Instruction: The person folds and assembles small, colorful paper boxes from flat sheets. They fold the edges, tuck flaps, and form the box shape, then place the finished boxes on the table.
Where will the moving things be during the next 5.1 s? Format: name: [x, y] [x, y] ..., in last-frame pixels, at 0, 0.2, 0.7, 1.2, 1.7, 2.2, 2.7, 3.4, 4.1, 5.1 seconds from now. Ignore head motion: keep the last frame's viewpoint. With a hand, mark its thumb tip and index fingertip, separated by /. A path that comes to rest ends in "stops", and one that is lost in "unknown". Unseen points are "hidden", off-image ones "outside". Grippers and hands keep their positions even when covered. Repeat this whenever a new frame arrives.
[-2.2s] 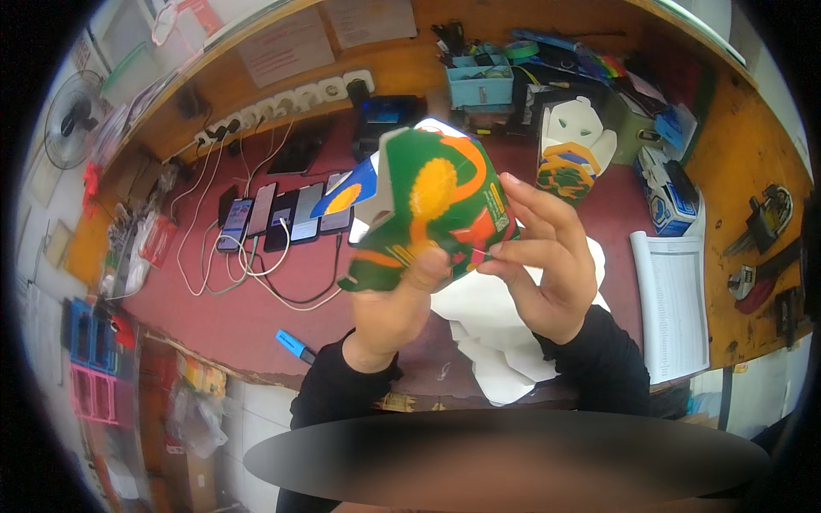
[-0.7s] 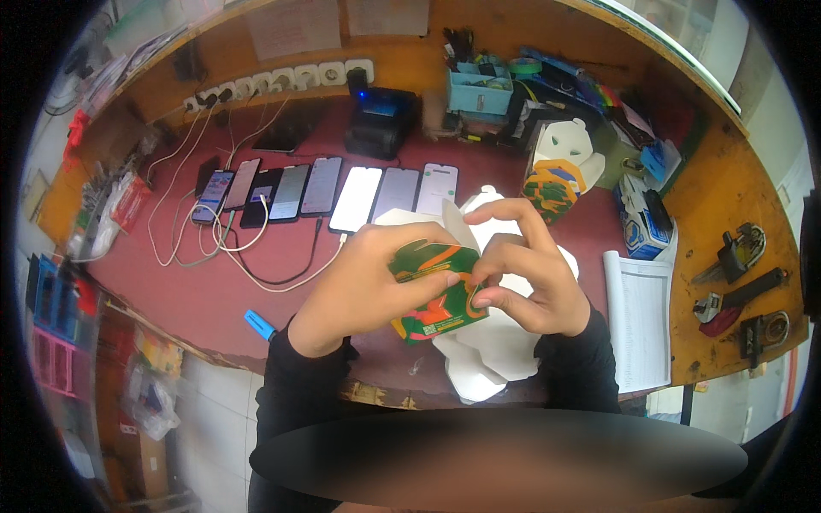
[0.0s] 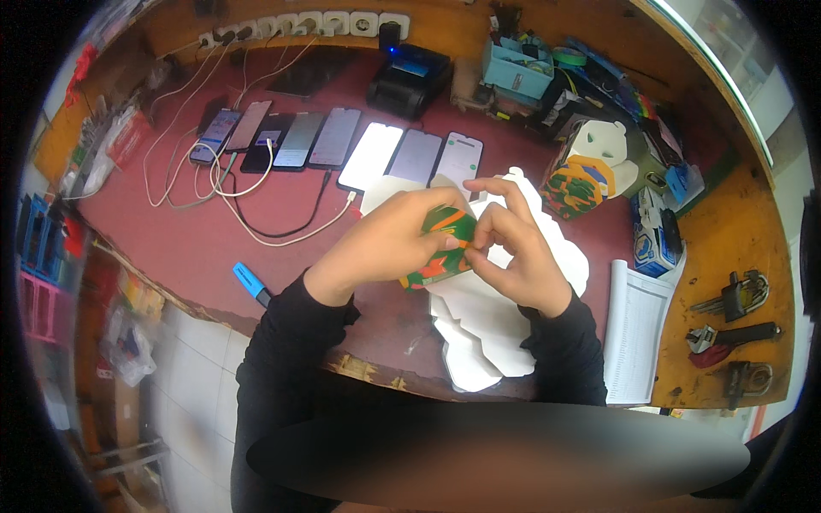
green and orange patterned paper box: [436, 240] [432, 240] [436, 273] [452, 283] [458, 244] [477, 266] [454, 280] [636, 147] [599, 142] [605, 129]
left hand: [453, 244]/[457, 226] [452, 244]/[456, 226] [458, 297]/[465, 274] [474, 296]/[483, 271] [455, 317]/[376, 174] [470, 341]/[392, 196] [445, 345]/[341, 219] [404, 388]/[356, 214] [381, 316]/[338, 234] [388, 312]/[350, 241]
right hand: [472, 259]/[488, 248] [471, 254]/[478, 233] [465, 324]/[458, 173] [469, 303]/[463, 174] [485, 337]/[560, 187] [492, 325]/[487, 302] [495, 335]/[525, 336] [615, 192]/[687, 154] [618, 147]/[636, 136] [609, 145]/[642, 129]

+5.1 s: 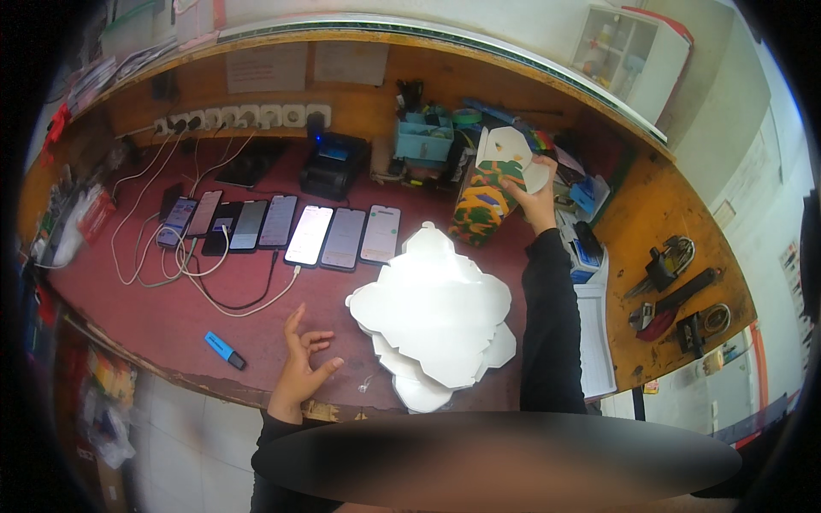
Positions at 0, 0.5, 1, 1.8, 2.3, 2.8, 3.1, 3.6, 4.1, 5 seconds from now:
green and orange patterned paper box: [500, 172] [486, 176] [477, 172] stops
green patterned paper box blank with white inside: [428, 303] [428, 303] [428, 303] [422, 310] [422, 320] [417, 325] [414, 351] [452, 305] [450, 345] [384, 479]
left hand: [341, 362]/[300, 306] [343, 363]/[302, 308] [345, 368]/[304, 310] [347, 366]/[315, 313] [341, 350]/[310, 306] [338, 350]/[307, 308] [338, 344]/[310, 304] [386, 324]/[374, 280] [362, 335]/[330, 292] [257, 455]/[318, 413]
right hand: [503, 184]/[532, 162] [497, 181]/[524, 150] [460, 172]/[482, 158] [438, 259]/[438, 231] [426, 275]/[439, 219] [439, 264]/[444, 230] [450, 269]/[440, 247] [499, 230]/[493, 209] [512, 260]/[523, 218] [500, 422]/[460, 336]

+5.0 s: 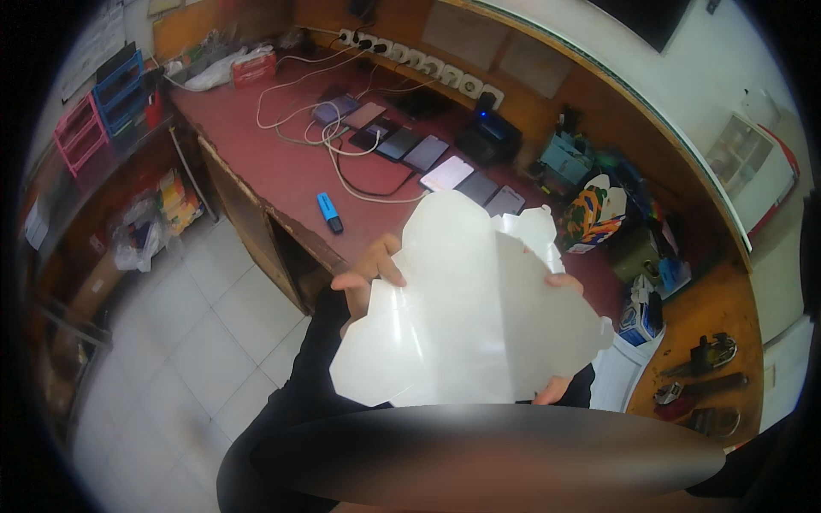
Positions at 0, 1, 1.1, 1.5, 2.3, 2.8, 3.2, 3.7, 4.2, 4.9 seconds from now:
green patterned paper box blank with white inside: [462, 314] [457, 340] [456, 339] [480, 347] [472, 341] [471, 331] [472, 313] [462, 274] [473, 233] [490, 233]
left hand: [320, 282]/[395, 285] [371, 242]/[417, 292] [372, 250]/[416, 296] [402, 297]/[417, 304] [422, 309]/[426, 304] [426, 267]/[420, 239] [439, 274]/[444, 244] [425, 257]/[418, 223] [415, 274]/[412, 229] [414, 273]/[418, 255]
right hand: [539, 373]/[554, 270] [540, 339]/[530, 308] [540, 340]/[533, 312] [545, 343]/[539, 327] [528, 339]/[527, 322] [517, 294]/[532, 240] [510, 268]/[519, 242] [515, 251]/[517, 252] [527, 251]/[533, 247] [526, 253]/[533, 249]

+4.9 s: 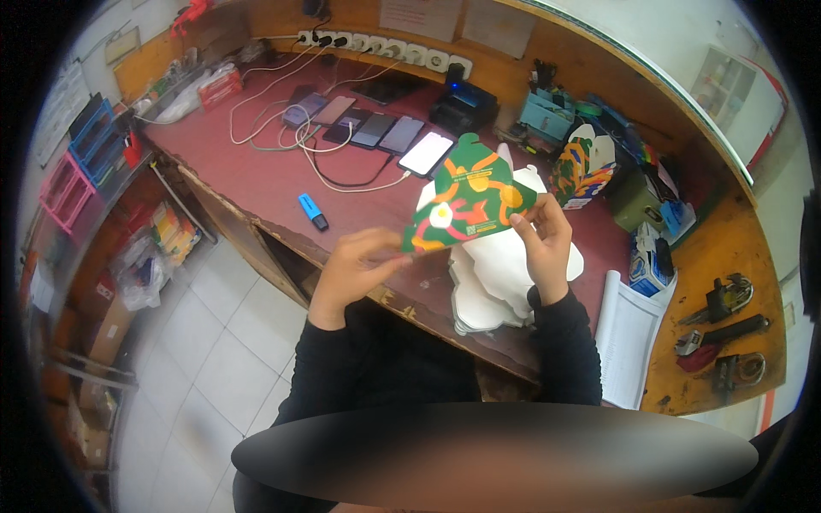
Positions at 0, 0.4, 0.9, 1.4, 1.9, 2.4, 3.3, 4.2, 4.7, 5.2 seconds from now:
green patterned paper box blank with white inside: [470, 203] [466, 207] [447, 217] [446, 224] [440, 238] [432, 237] [429, 259] [414, 233] [420, 252] [422, 260]
left hand: [402, 257]/[402, 238] [412, 265]/[417, 245] [398, 266]/[416, 256] [396, 263]/[411, 251] [403, 279]/[418, 275] [414, 285]/[407, 270] [425, 284]/[413, 259] [413, 267]/[410, 246] [434, 271]/[436, 252] [432, 270]/[437, 253]
right hand: [513, 216]/[520, 212] [509, 226]/[517, 220] [489, 238]/[496, 231] [491, 249]/[499, 236] [493, 248]/[495, 238] [482, 250]/[479, 232] [464, 279]/[460, 253] [453, 269]/[455, 263] [452, 275]/[459, 265] [456, 284]/[468, 282]

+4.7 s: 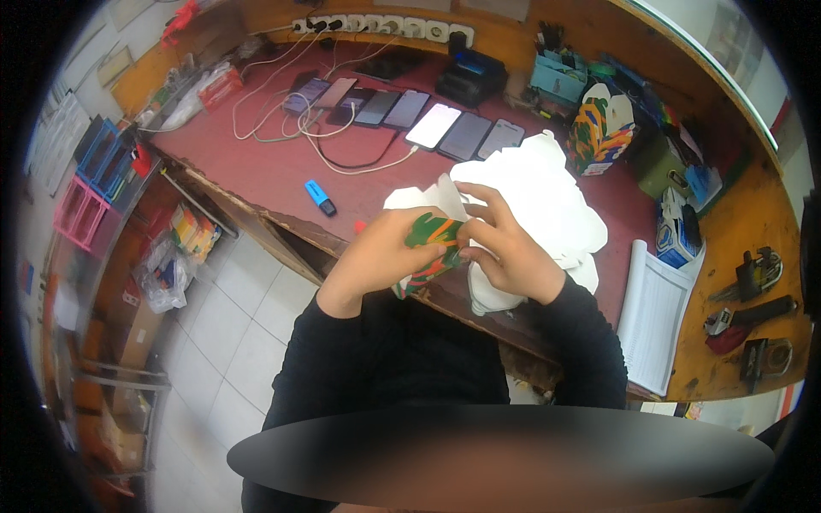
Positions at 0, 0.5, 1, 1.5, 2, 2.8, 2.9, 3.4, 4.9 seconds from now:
green patterned paper box blank with white inside: [427, 231] [429, 240] [426, 236] [430, 237] [423, 242] [436, 240] [438, 243] [462, 218] [463, 243]
left hand: [443, 250]/[444, 229] [440, 249]/[446, 230] [443, 249]/[447, 233] [452, 258]/[461, 240] [449, 268]/[463, 256] [451, 254]/[455, 240] [454, 256]/[460, 240] [374, 247]/[393, 210] [463, 291]/[452, 284]
right hand: [464, 253]/[470, 242] [468, 263]/[479, 260] [468, 257]/[479, 231] [466, 269]/[463, 210] [460, 268]/[446, 204] [475, 260]/[475, 244] [476, 260]/[477, 247] [496, 235]/[487, 215] [479, 268]/[466, 181]

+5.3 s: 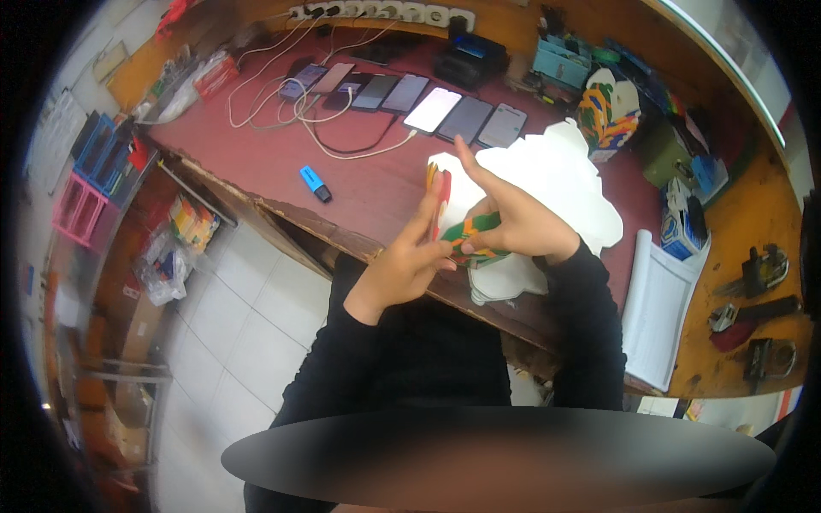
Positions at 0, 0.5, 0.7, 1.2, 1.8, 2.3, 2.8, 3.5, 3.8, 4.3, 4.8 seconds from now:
green patterned paper box blank with white inside: [464, 221] [443, 220] [439, 219] [438, 221] [440, 222] [434, 215] [402, 215] [423, 257] [434, 271] [421, 272] [437, 292]
left hand: [454, 265]/[446, 258] [426, 248]/[423, 233] [417, 248]/[413, 235] [413, 243]/[410, 228] [419, 244]/[412, 225] [417, 238]/[407, 226] [410, 280]/[329, 197] [415, 311]/[352, 279] [420, 333]/[365, 286] [369, 262]/[346, 193] [362, 278]/[368, 265]
right hand: [471, 252]/[457, 142] [439, 231]/[407, 136] [440, 234]/[414, 137] [438, 235]/[415, 142] [438, 233]/[420, 130] [424, 238]/[392, 148] [416, 264]/[354, 213] [509, 236]/[485, 198] [511, 255]/[504, 241] [488, 224]/[482, 206] [474, 225]/[462, 204]

